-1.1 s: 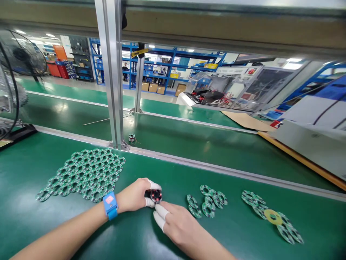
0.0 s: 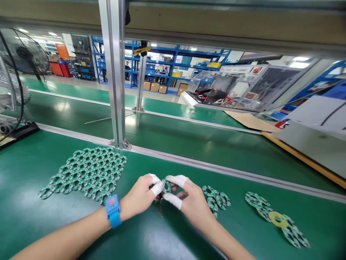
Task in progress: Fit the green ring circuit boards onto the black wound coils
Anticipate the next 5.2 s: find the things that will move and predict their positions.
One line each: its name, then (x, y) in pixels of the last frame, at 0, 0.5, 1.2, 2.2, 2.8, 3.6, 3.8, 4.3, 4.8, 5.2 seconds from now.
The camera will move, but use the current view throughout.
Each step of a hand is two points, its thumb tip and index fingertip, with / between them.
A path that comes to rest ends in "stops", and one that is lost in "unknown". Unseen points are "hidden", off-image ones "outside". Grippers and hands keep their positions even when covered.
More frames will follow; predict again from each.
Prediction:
green ring circuit board: (167, 187) (161, 191) (160, 191) (159, 192) (161, 192) (163, 192) (163, 192) (162, 193) stops
left hand: (163, 183)/(161, 194) (166, 206)/(153, 192) (166, 201)/(152, 192) (166, 201)/(152, 192) (165, 199)/(153, 193) (153, 199)/(159, 206) (158, 199)/(160, 203) (154, 196)/(162, 195) (162, 206)/(156, 197) (164, 202)/(155, 198)
right hand: (165, 193)/(164, 180) (162, 198)/(159, 189) (160, 196)/(158, 185) (160, 195)/(157, 186) (162, 199)/(156, 194) (166, 200)/(157, 186) (166, 201)/(157, 187) (168, 201)/(156, 187) (164, 198)/(157, 190) (162, 200)/(158, 190)

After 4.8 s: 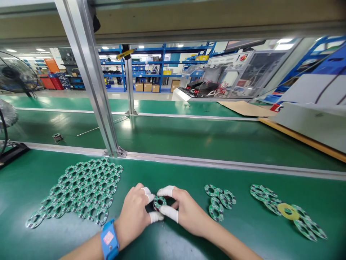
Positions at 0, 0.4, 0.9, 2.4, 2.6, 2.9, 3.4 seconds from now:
black wound coil: (157, 205) (157, 205) (158, 206) (159, 206) (159, 206) (158, 202) (160, 190)
green ring circuit board: (159, 202) (160, 203) (160, 203) (159, 202) (159, 202) (161, 199) (163, 189)
black wound coil: hidden hidden hidden (203, 259) (191, 249) (175, 237) (177, 231)
left hand: (163, 216)/(155, 206) (165, 211)/(155, 208) (163, 211)/(156, 207) (143, 194)/(153, 177) (160, 222)/(159, 188) (167, 207)/(163, 202) (170, 200)/(164, 194)
right hand: (163, 208)/(156, 199) (162, 210)/(157, 198) (162, 209)/(158, 199) outside outside (183, 253)/(170, 233) (194, 239)/(172, 237)

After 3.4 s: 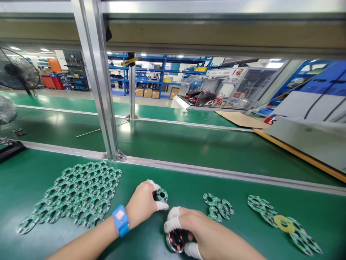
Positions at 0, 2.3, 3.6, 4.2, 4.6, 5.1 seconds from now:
black wound coil: (158, 196) (82, 143) stops
green ring circuit board: (162, 195) (81, 140) stops
black wound coil: (175, 240) (157, 205) (152, 207) (151, 207) (152, 205) (149, 208)
green ring circuit board: hidden hidden (192, 225) (168, 199) (170, 187) (153, 205)
left hand: (168, 207)/(162, 201) (146, 218)/(154, 182) (155, 222)/(159, 201) (157, 200)/(158, 202) (161, 211)/(153, 202) (162, 216)/(149, 206)
right hand: (192, 249)/(170, 247) (159, 210)/(151, 194) (190, 215)/(195, 221) (172, 206)/(164, 190) (170, 195)/(167, 183) (157, 216)/(151, 205)

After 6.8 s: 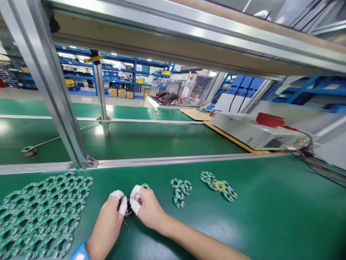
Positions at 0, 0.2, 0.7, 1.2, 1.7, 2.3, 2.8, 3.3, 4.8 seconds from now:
green ring circuit board: (145, 187) (145, 187) (143, 189) (134, 192) (128, 204) stops
left hand: (123, 199)/(124, 205) (123, 199)/(124, 205) (133, 212)/(125, 201) (133, 216)/(125, 207) (135, 214)/(125, 207) (133, 213)/(125, 207) (135, 213)/(127, 208) (136, 211)/(127, 211) (136, 216)/(128, 210)
right hand: (132, 202)/(131, 204) (132, 202)/(130, 205) (146, 191)/(141, 179) (136, 200)/(132, 192) (132, 210)/(127, 204) (131, 211)/(127, 211) (132, 211)/(130, 212) (134, 212)/(130, 212) (134, 213)/(126, 202)

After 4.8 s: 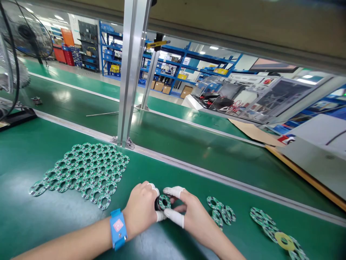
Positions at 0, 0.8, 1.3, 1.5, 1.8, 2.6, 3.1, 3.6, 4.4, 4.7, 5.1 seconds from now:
black wound coil: (160, 204) (159, 198) (168, 206) (173, 209) (174, 209) (164, 207) (161, 208) (153, 140) (91, 119) stops
green ring circuit board: (164, 202) (164, 194) (169, 202) (173, 205) (173, 206) (167, 206) (165, 208) (154, 137) (91, 116) stops
black wound coil: hidden hidden hidden hidden hidden hidden hidden (180, 254) (161, 207) (161, 203) (164, 207)
green ring circuit board: (213, 202) (213, 202) (213, 202) (213, 202) (213, 202) (213, 202) (213, 202) (213, 202) (213, 202) (202, 200) (184, 197)
left hand: (165, 213)/(157, 203) (162, 213)/(159, 206) (161, 210)/(163, 217) (162, 212)/(161, 217) (162, 218)/(162, 217) (160, 213)/(167, 190) (167, 210)/(165, 204) (156, 149)/(157, 139) (161, 218)/(166, 214) (159, 215)/(168, 199) (166, 192)/(169, 194)
right hand: (168, 211)/(160, 195) (166, 210)/(164, 201) (166, 212)/(161, 197) (167, 212)/(162, 197) (167, 211)/(161, 198) (178, 193)/(174, 188) (171, 200)/(170, 204) outside/(155, 251) (166, 237)/(155, 233) (204, 196)/(202, 192) (185, 197)/(179, 189)

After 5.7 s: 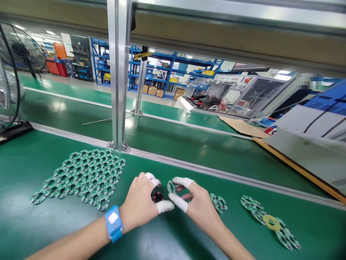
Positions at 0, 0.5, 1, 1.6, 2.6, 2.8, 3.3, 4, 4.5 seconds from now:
green ring circuit board: (173, 186) (159, 196) stops
left hand: (169, 205)/(161, 194) (166, 206)/(153, 198) (164, 208)/(152, 199) (162, 204)/(153, 200) (164, 204)/(153, 201) (163, 205)/(153, 201) (164, 213)/(153, 199) (166, 209)/(153, 200) (167, 213)/(153, 198)
right hand: (172, 193)/(170, 183) (161, 204)/(157, 192) (161, 202)/(157, 191) (161, 203)/(158, 191) (161, 201)/(158, 194) (159, 201)/(157, 195) (166, 190)/(162, 190) (163, 192)/(163, 199) (170, 187)/(168, 186)

